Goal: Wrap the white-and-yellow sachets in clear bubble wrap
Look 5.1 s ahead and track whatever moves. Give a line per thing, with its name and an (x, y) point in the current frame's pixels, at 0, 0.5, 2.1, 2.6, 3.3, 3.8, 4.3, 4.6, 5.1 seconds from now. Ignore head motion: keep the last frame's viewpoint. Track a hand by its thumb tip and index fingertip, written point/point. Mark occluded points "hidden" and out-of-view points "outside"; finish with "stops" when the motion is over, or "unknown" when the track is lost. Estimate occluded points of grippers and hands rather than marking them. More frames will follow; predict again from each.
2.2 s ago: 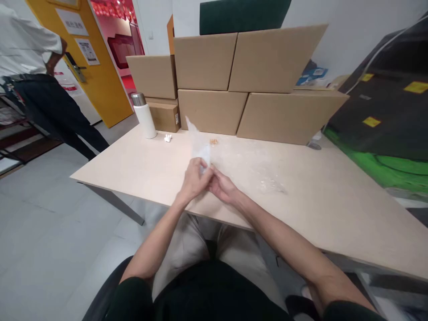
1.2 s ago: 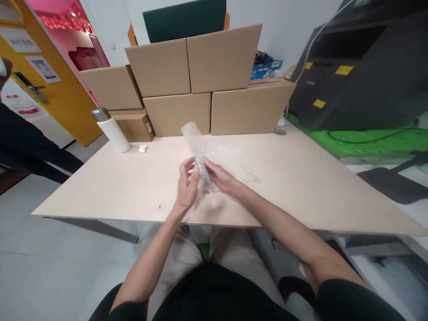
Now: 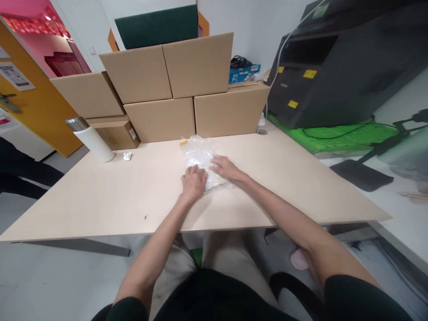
clear bubble wrap sheet: (205, 163) (203, 163) (168, 241) (195, 199) (200, 180) stops
white-and-yellow sachet: (204, 169) (204, 169) (173, 241) (194, 196) (198, 179) (194, 180) (199, 177) stops
left hand: (206, 175)/(205, 172) (205, 177)/(205, 172) (153, 209)/(169, 194) unknown
right hand: (210, 167)/(209, 164) (204, 162)/(210, 161) (206, 225)/(199, 224) (206, 173)/(209, 170) (205, 163)/(211, 155) (197, 192)/(197, 165) (199, 196)/(199, 166) (204, 200)/(199, 167) (205, 200)/(200, 168)

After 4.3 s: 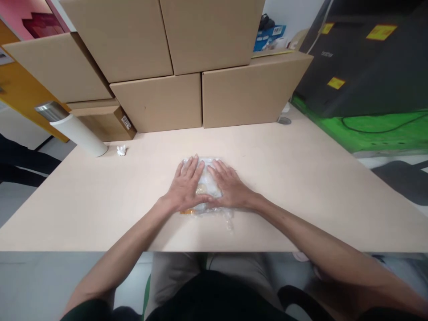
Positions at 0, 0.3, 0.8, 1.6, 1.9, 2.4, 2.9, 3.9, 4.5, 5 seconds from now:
clear bubble wrap sheet: (207, 187) (207, 186) (205, 187) (205, 186) (206, 187) (211, 169) (211, 172) (210, 172) (192, 175) (194, 177)
white-and-yellow sachet: (205, 182) (206, 183) (204, 184) (204, 182) (203, 182) (194, 180) (184, 178) (186, 198) (186, 198) (151, 204)
left hand: (211, 201)/(204, 164) (207, 209)/(201, 164) (202, 210)/(197, 164) (199, 206)/(190, 164) (207, 219)/(202, 180) unknown
right hand: (205, 206)/(206, 166) (212, 211)/(206, 168) (214, 211)/(207, 169) (220, 203)/(212, 167) (225, 176)/(219, 161) (248, 153)/(235, 151) (235, 173)/(231, 168) (243, 166)/(243, 164) (241, 169)/(242, 166) (239, 172)/(242, 168)

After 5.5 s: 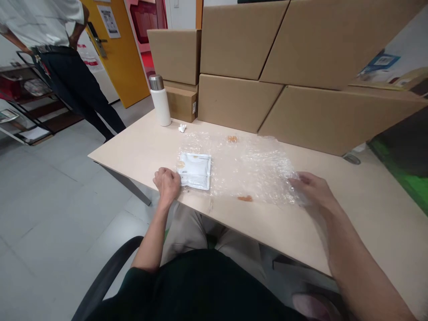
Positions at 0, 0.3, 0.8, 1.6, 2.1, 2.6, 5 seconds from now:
clear bubble wrap sheet: (235, 168) (236, 167) (240, 165) (254, 162) (276, 157) (266, 156) (244, 171)
white-and-yellow sachet: (194, 170) (194, 170) (194, 165) (227, 170) (269, 168) (266, 163) (244, 167)
left hand: (174, 174)/(176, 179) (175, 174)/(177, 179) (185, 166)/(182, 171) (225, 175)/(216, 162) (273, 174)/(269, 160) (282, 188)/(273, 166) unknown
right hand: (289, 177)/(292, 176) (236, 176)/(231, 167) (196, 179)/(194, 175) (231, 171)/(227, 176) (269, 164)/(255, 169) (285, 159)/(276, 164) (254, 170)/(265, 157)

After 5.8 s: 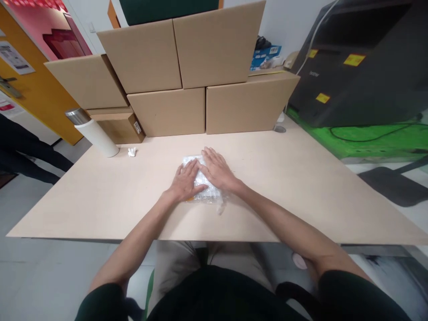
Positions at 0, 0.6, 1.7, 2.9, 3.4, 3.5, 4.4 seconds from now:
left hand: (208, 187)/(202, 164) (205, 189)/(198, 162) (196, 196)/(195, 163) (187, 170)/(178, 163) (184, 168)/(184, 170) (185, 169)/(183, 157) unknown
right hand: (200, 166)/(203, 154) (200, 172)/(202, 161) (201, 195)/(203, 166) (216, 171)/(215, 161) (220, 170)/(218, 159) (223, 164)/(215, 159) (220, 169)/(216, 162)

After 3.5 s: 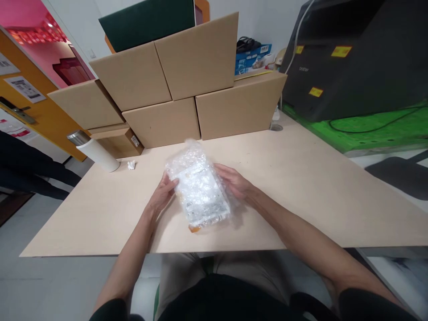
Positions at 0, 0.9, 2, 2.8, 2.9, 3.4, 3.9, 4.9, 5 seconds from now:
clear bubble wrap sheet: (199, 185) (203, 190) (195, 184) (198, 182) (198, 181) (194, 181) (188, 181) (197, 174) (197, 174)
white-and-yellow sachet: (201, 191) hidden (183, 197) (154, 199) (153, 198) (153, 198) (146, 196) (177, 188) (180, 185)
right hand: (214, 172)/(207, 167) (212, 177)/(209, 170) (230, 167)/(229, 161) (230, 166)/(233, 164) (230, 167)/(232, 164) (203, 176)/(196, 168) (146, 205)/(148, 203) unknown

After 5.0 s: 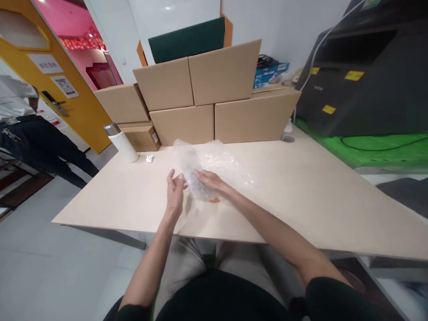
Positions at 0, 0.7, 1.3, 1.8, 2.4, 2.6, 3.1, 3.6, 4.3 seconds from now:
clear bubble wrap sheet: (211, 169) (222, 162) (234, 198) (218, 183) (218, 184) (218, 183) stops
white-and-yellow sachet: (194, 178) (219, 165) (229, 194) (215, 177) (216, 179) (215, 179) (215, 179) stops
left hand: (182, 175)/(175, 170) (237, 182)/(237, 170) (200, 170)/(212, 164) (202, 171)/(199, 163) (210, 201)/(205, 167) (210, 200)/(205, 167) (208, 197)/(205, 167) (201, 177)/(196, 174) (196, 156)/(199, 167)
right hand: (194, 171)/(195, 179) (232, 157)/(236, 162) (237, 173)/(235, 172) (222, 168)/(224, 162) (224, 197)/(222, 166) (223, 196)/(222, 166) (226, 195)/(223, 168) (227, 176)/(227, 172) (234, 179)/(226, 169)

